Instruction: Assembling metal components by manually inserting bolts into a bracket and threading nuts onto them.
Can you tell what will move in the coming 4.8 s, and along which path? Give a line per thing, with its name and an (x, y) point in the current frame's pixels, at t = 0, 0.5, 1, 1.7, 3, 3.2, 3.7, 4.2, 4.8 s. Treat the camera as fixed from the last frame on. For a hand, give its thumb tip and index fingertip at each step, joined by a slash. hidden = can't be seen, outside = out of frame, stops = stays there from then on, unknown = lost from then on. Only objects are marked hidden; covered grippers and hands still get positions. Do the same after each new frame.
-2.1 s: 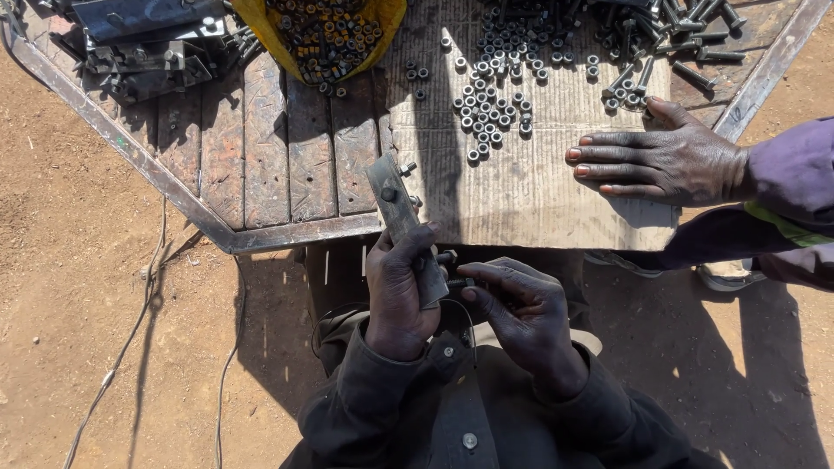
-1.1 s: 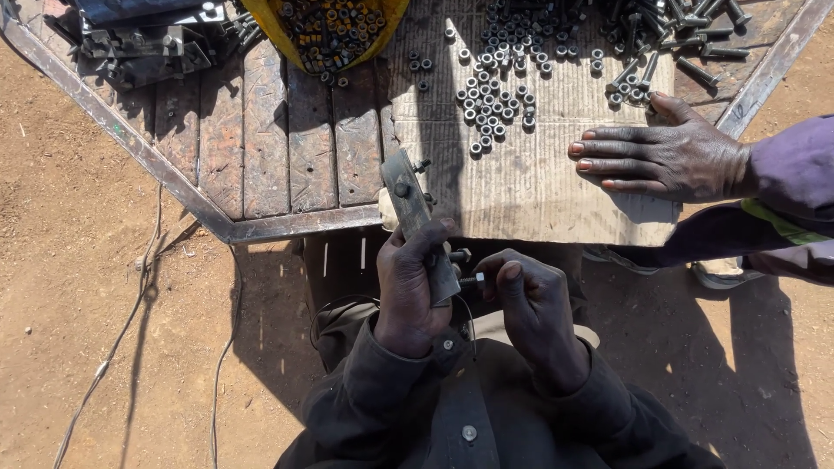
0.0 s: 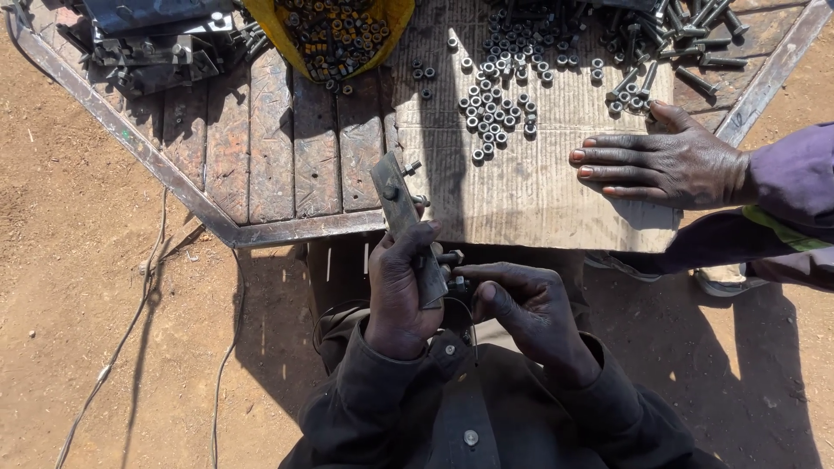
steel angle bracket with bolts: (408, 231) (409, 230) (409, 228) (166, 42) outside stops
steel angle bracket with bolts: hidden hidden outside outside outside outside outside (540, 20) (428, 136)
left hand: (445, 221)/(430, 214) (448, 220)/(431, 218) (448, 222)/(428, 221) (173, 22)/outside outside outside (535, 37)/(560, 13) (533, 29)/(531, 27) (389, 58)/(408, 82)
right hand: (475, 279)/(456, 272) (486, 264)/(471, 269) (473, 279)/(459, 281) (502, 158)/(502, 178) (532, 171)/(545, 136) (532, 185)/(533, 168) (521, 160)/(529, 177) (523, 145)/(513, 121) (566, 167)/(547, 155)

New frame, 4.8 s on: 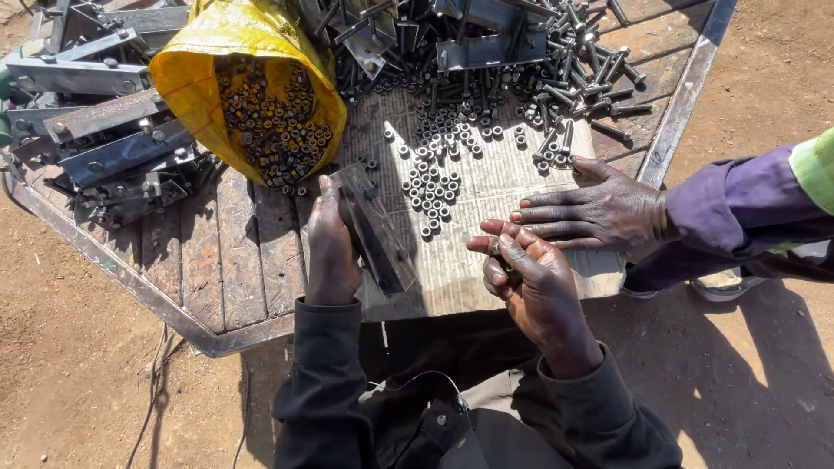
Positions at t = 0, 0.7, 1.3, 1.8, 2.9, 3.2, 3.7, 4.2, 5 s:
steel angle bracket with bolts: (374, 229) (435, 326) (458, 340) (459, 341) (473, 349) (454, 350) (451, 351) (452, 352) (425, 351)
small steel hex nut: hidden hidden (491, 271) (490, 265) (509, 278) (478, 277) (469, 280) (466, 282) (430, 269)
left hand: (324, 173)/(349, 184) (399, 255)/(440, 245) (432, 271)/(463, 262) (434, 267)/(466, 260) (451, 273)/(474, 269) (426, 272)/(453, 273) (421, 273)/(451, 270) (419, 274)/(450, 277) (431, 293)/(422, 290)
right hand: (503, 237)/(486, 227) (487, 253)/(465, 243) (484, 265)/(489, 262) (484, 273)/(485, 263) (527, 257)/(503, 306) (510, 264)/(487, 294) (497, 269)/(476, 269) (498, 268)/(478, 289) (495, 268)/(468, 268)

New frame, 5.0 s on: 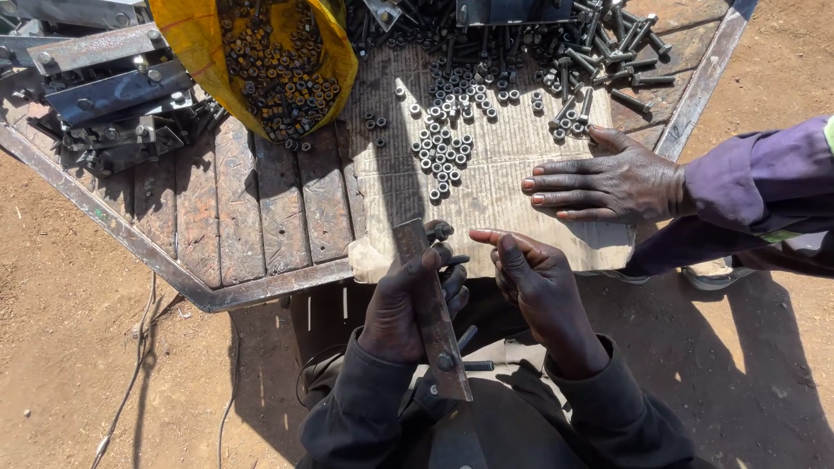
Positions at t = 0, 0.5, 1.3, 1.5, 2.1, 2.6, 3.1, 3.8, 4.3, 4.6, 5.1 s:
steel angle bracket with bolts: (433, 310) (433, 319) (433, 332) (420, 327) (420, 323) (419, 319) (403, 296) (394, 286) (402, 287) (402, 289) (416, 291)
small steel hex nut: (442, 229) (442, 235) (444, 252) (419, 243) (416, 247) (414, 245) (381, 230) (391, 228) (398, 227) (402, 227) (404, 213)
small steel hex nut: hidden (479, 262) (491, 274) (472, 262) (462, 265) (455, 263) hidden hidden hidden (429, 243) (442, 233)
left hand: (442, 253)/(431, 250) (442, 267)/(442, 264) (435, 285)/(438, 273) (416, 274)/(412, 268) (415, 273)/(403, 269) (416, 268)/(406, 263) (386, 242)/(380, 242) (374, 247)/(369, 254) (401, 254)/(383, 235) (420, 280)/(423, 271) (440, 285)/(422, 262)
right hand: (505, 235)/(476, 235) (473, 268)/(474, 249) (497, 241)/(471, 271) (514, 239)/(482, 269) (486, 247)/(468, 290) (476, 243)/(451, 253) (439, 327)/(446, 364) (428, 340)/(453, 310) (437, 343)/(454, 343) (422, 356)/(451, 352) (505, 287)/(488, 267)

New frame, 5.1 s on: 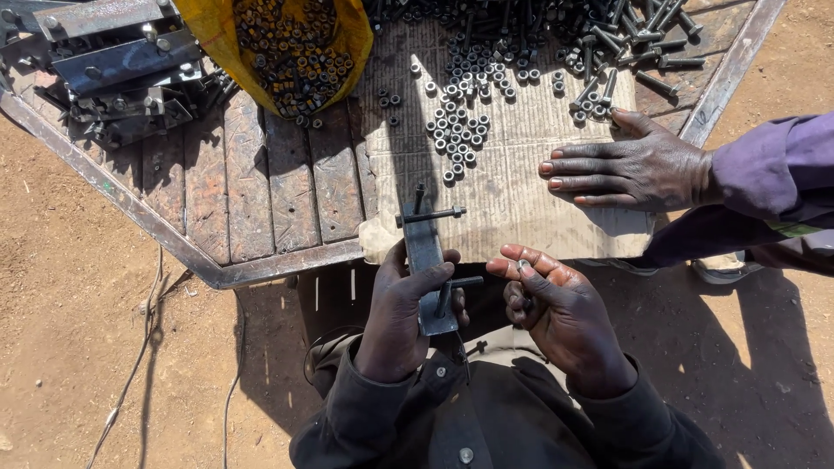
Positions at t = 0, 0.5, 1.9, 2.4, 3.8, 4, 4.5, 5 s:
steel angle bracket with bolts: (429, 271) (429, 263) (437, 255) (433, 254) (430, 261) (429, 258) (414, 239) (408, 240)
small steel hex nut: (420, 190) (415, 186) (428, 169) (429, 176) (423, 181) (423, 178) (421, 171) hidden
small steel hex nut: (457, 212) (455, 203) (473, 199) (465, 199) (460, 200) (459, 196) (437, 199) hidden
small steel hex nut: (523, 266) (495, 269) (502, 281) (501, 280) (487, 286) (483, 283) (454, 267) (450, 272)
small steel hex nut: hidden hidden hidden hidden hidden hidden (524, 273) (482, 304)
left hand: (455, 266)/(435, 242) (455, 272)/(436, 242) (471, 283)/(439, 226) (467, 282)/(434, 225) (458, 282)/(437, 241) (460, 279)/(437, 240) (435, 250)/(411, 217) (435, 253)/(426, 227)
right hand: (520, 270)/(502, 250) (497, 270)/(488, 255) (502, 265)/(492, 275) (503, 272)/(493, 276) (519, 263)/(499, 287) (516, 264)/(498, 283) (526, 282)/(516, 256) (476, 311)/(469, 292)

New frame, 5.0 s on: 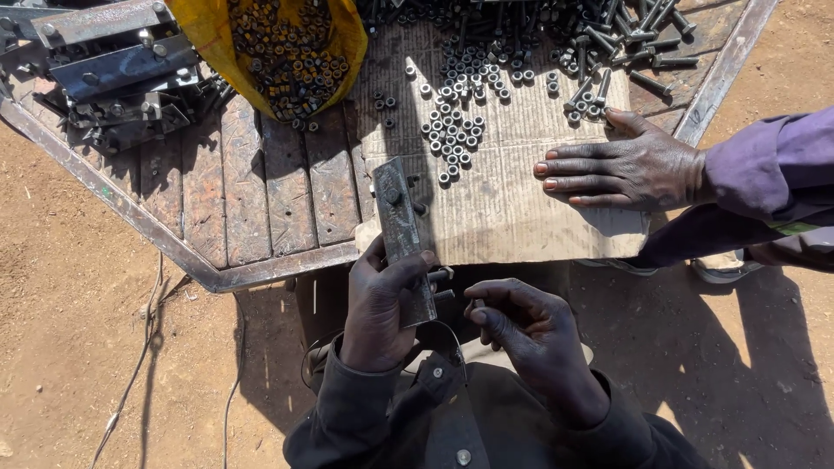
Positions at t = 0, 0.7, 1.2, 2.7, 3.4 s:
small steel hex nut: (478, 305) (452, 303) hidden (465, 306) (458, 305)
left hand: (431, 255)/(422, 229) (424, 254)/(412, 245) (443, 262)/(433, 236) (432, 258)/(418, 257) (428, 255)/(422, 246)
right hand: (473, 313)/(465, 293) (448, 313)/(447, 291) (456, 302)/(489, 332) (465, 321)/(463, 296) (479, 309)/(470, 270)

